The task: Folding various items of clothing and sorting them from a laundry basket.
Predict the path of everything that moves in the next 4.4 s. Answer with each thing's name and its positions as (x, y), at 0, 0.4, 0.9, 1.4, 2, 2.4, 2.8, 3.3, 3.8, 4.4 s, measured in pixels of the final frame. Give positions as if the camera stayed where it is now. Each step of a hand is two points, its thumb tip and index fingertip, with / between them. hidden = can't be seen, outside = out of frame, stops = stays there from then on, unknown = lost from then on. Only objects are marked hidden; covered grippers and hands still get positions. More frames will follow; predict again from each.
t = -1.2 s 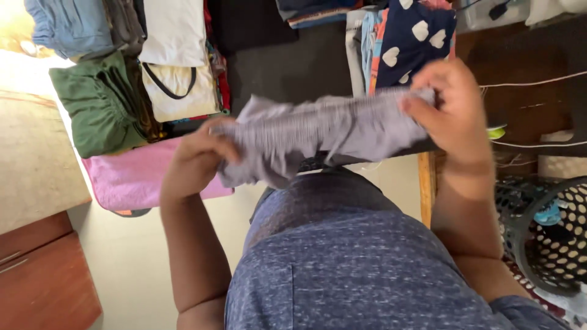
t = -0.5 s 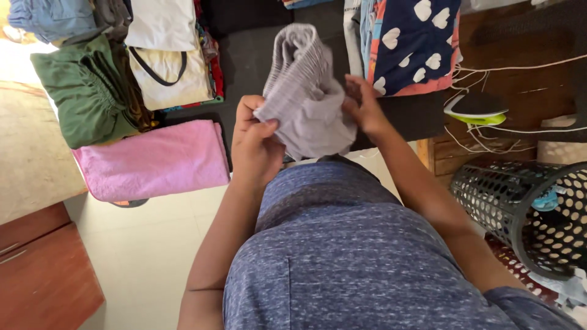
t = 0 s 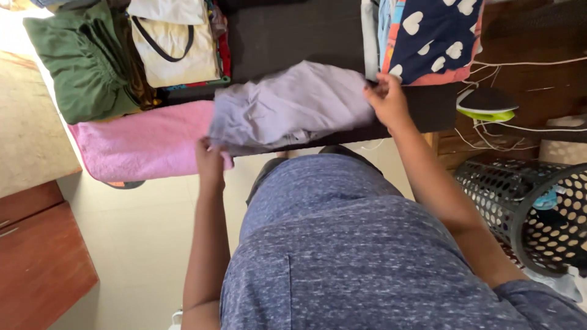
light purple-gray shorts: (293, 105) (290, 105) (275, 79) (274, 83) (278, 79) (289, 82) (292, 82) (300, 86) (295, 88) (291, 79)
left hand: (220, 143)/(218, 136) (224, 120)/(224, 130) (237, 130)/(219, 126) (235, 130)/(219, 130) (210, 111)/(206, 108) (235, 122)/(223, 119) (232, 116)/(220, 113) (244, 136)/(228, 122) (248, 129)/(236, 120) (252, 109)/(243, 108)
right hand: (367, 88)/(375, 77) (350, 101)/(356, 106) (332, 111)/(336, 116) (308, 107)/(307, 101) (345, 104)/(349, 98) (352, 108)/(370, 100) (372, 73)/(371, 73) (382, 128)/(388, 112) (363, 109)/(371, 100) (340, 85)/(354, 67)

